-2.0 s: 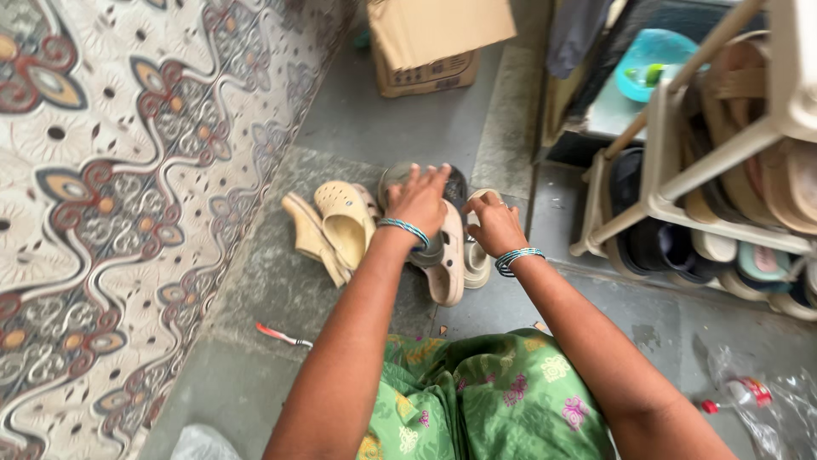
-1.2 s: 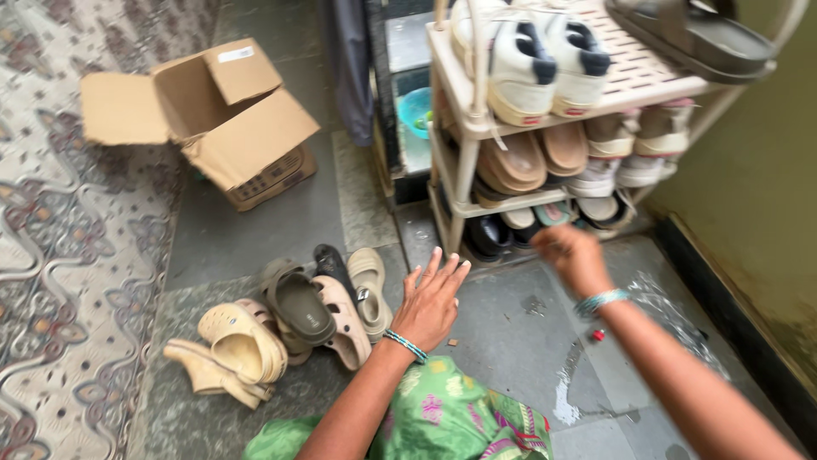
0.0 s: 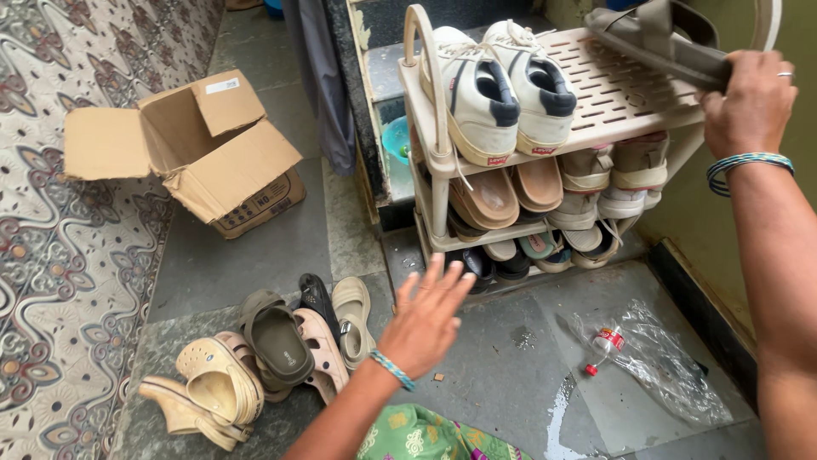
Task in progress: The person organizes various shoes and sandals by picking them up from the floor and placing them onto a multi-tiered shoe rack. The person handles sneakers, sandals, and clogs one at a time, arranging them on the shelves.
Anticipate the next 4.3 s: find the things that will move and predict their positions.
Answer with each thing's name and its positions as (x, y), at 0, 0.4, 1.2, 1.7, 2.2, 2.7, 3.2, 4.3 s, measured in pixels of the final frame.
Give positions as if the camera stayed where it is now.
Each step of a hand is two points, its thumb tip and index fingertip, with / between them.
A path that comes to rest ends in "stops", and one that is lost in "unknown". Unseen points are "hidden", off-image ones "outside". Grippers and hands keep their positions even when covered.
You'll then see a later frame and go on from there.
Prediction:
olive cross-strap sandal: (664, 45) (643, 36) (279, 216) (290, 302) (316, 324) (305, 321) stops
left hand: (453, 319)/(468, 272) (373, 322)/(375, 276) (283, 298)/(256, 267) (281, 316)/(260, 284) (311, 326)/(300, 295) (404, 343)/(406, 305) (474, 317)/(480, 266) (376, 317)/(366, 268)
right hand: (712, 104)/(732, 81) (706, 24)/(707, 24) (373, 219)/(376, 191) (343, 320)/(340, 297) (375, 358)/(361, 332) (435, 316)/(429, 309) (547, 183)/(562, 160) (552, 138)/(589, 114)

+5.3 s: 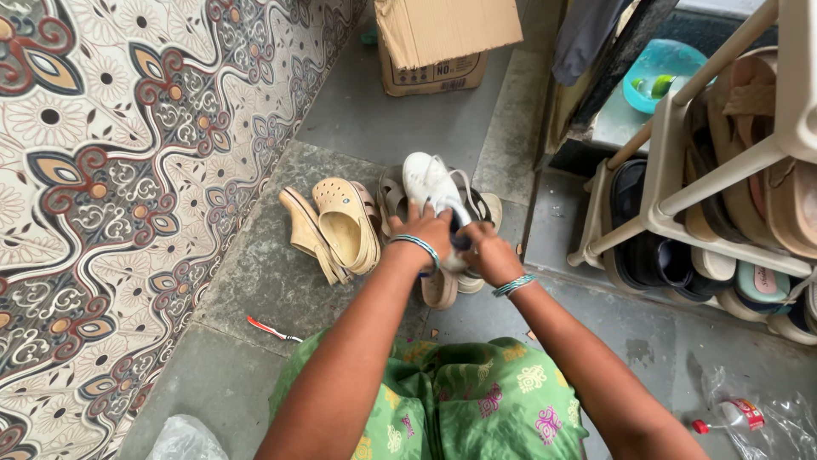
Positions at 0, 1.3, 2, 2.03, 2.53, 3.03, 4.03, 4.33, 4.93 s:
white sneaker with navy collar: (437, 202) (497, 235) stops
white sneaker with navy collar: outside outside outside outside outside outside (490, 186) (442, 178) (404, 207)
left hand: (445, 236)/(446, 206) (624, 318)/(677, 282) (547, 269)/(569, 221) (543, 268)/(563, 219) (537, 254)/(547, 200) (533, 250)/(535, 194) (443, 155)/(458, 170) (402, 147)/(407, 154) (376, 152)/(371, 156)
right hand: (461, 257)/(463, 233) outside outside outside outside outside (515, 152)/(514, 152) (448, 226)/(439, 209) (435, 251)/(428, 222)

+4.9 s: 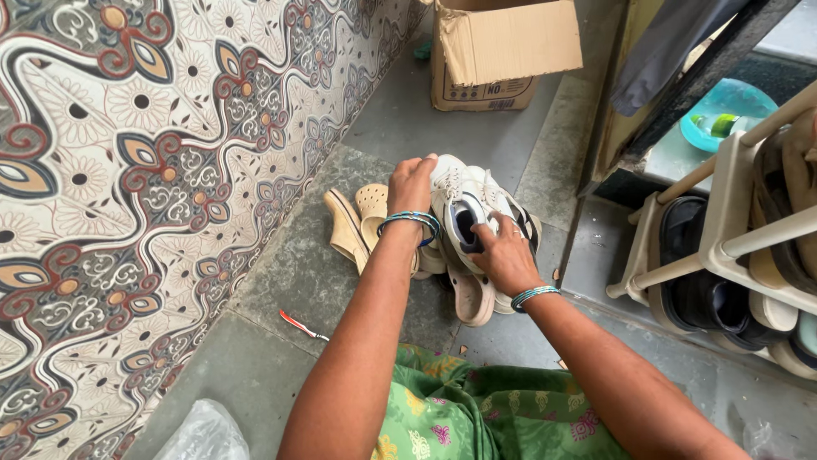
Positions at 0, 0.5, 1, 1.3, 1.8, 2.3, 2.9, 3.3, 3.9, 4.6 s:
olive cross-strap sandal: (521, 224) (521, 224) (521, 224) (521, 224) (521, 224) (521, 224) (521, 224) (521, 224) (514, 232) (631, 281)
white sneaker with navy collar: (495, 204) (495, 204) (495, 204) (495, 204) (495, 204) (501, 224) (569, 214) (566, 258) stops
white sneaker with navy collar: (460, 211) (459, 204) (407, 195) (404, 233) (414, 226) stops
left hand: (435, 156)/(425, 160) (398, 156)/(388, 160) (389, 164)/(375, 168) (390, 171)/(369, 169) (426, 178)/(412, 174) (470, 189)/(456, 183) (499, 205)/(484, 194) (501, 208)/(487, 195) (512, 217)/(497, 204) (567, 264)/(568, 248)
right hand: (476, 258)/(472, 229) (469, 245)/(478, 227) (427, 248)/(431, 228) (417, 270)/(423, 256) (465, 252)/(465, 236) (516, 272)/(520, 254) (568, 228)/(579, 221) (535, 283)/(534, 266) (507, 287)/(511, 260) (607, 301)/(616, 273)

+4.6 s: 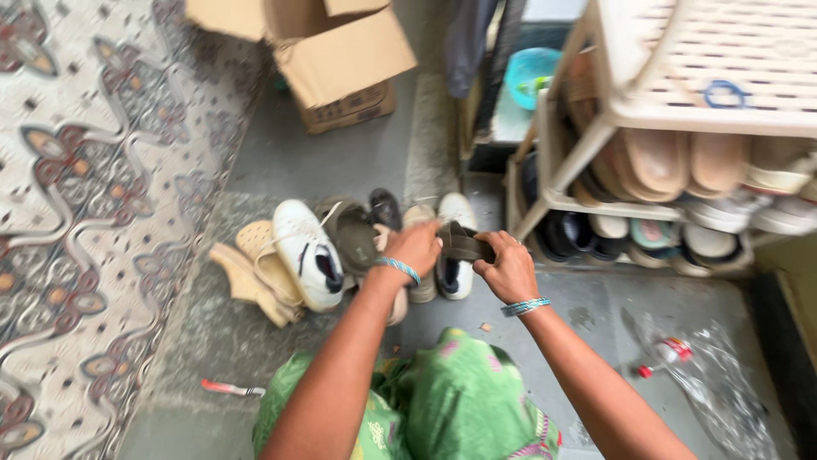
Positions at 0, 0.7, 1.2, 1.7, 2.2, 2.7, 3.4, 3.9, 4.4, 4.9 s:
olive cross-strap sandal: (462, 243) outside outside outside outside outside hidden hidden hidden outside
olive cross-strap sandal: (351, 234) (351, 234) (351, 234) (351, 234) (351, 234) (351, 234) (351, 234) (353, 242) (388, 236) (488, 142)
left hand: (439, 244)/(439, 230) (625, 326)/(660, 270) (712, 327)/(780, 258) (675, 319)/(711, 253) (624, 308)/(639, 250) (606, 300)/(610, 244) (491, 242)/(475, 216) (374, 268)/(367, 287) (406, 254)/(407, 263) (479, 231)/(484, 222)
right hand: (478, 264)/(478, 238) outside outside outside outside outside (517, 268)/(512, 253) (456, 290)/(448, 281) (479, 297)/(473, 288) (512, 257)/(520, 230)

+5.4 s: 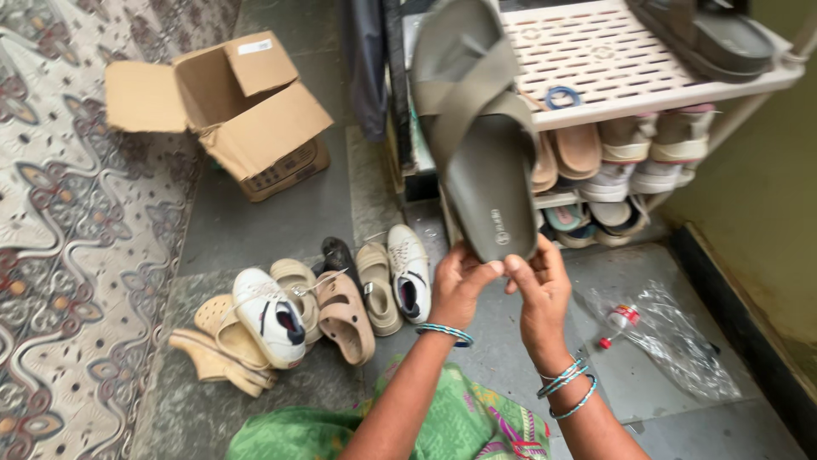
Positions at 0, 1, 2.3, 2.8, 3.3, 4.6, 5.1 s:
olive cross-strap sandal: (472, 128) (667, 44) hidden hidden hidden hidden hidden
beige buckled sandal: (378, 289) (378, 289) (378, 289) (378, 289) (378, 289) (386, 305) (387, 307)
left hand: (498, 265)/(494, 246) (578, 255)/(565, 226) (496, 248)/(483, 232) (369, 337)/(368, 339) (386, 368)/(382, 369) (293, 366)/(291, 360) (298, 361)/(304, 367)
right hand: (513, 259)/(520, 237) (731, 77)/(728, 91) (496, 290)/(493, 286) (453, 315)/(450, 311) (410, 336)/(403, 318) (433, 353)/(424, 330) (432, 351)/(427, 337)

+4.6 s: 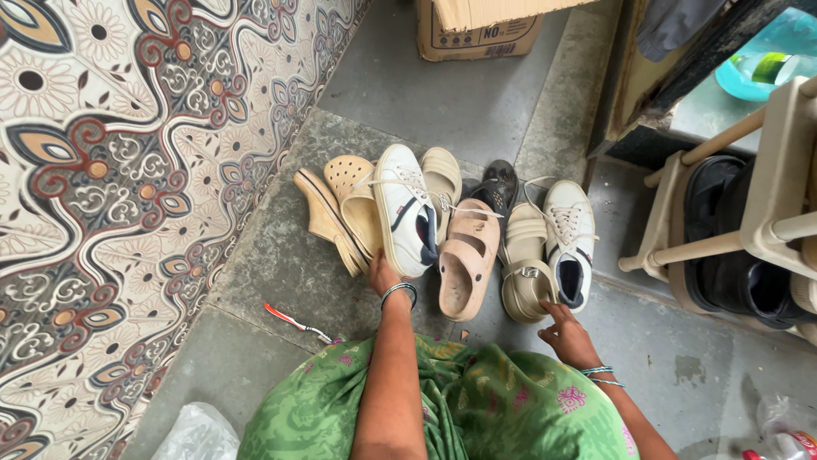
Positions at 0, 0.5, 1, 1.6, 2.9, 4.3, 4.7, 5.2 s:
cream perforated clog: (359, 201) (358, 213) (404, 211) (731, 333) outside outside outside hidden
beige buckled sandal: (526, 262) (527, 266) (544, 270) stops
left hand: (383, 255)/(382, 246) (388, 251)/(389, 258) (420, 202)/(417, 206) (700, 334)/(669, 331) outside outside outside (528, 231)/(525, 223)
right hand: (539, 334)/(541, 303) (539, 332)/(540, 312) (559, 332)/(557, 315) (739, 344)/(784, 290) outside outside outside (635, 290)/(655, 253)

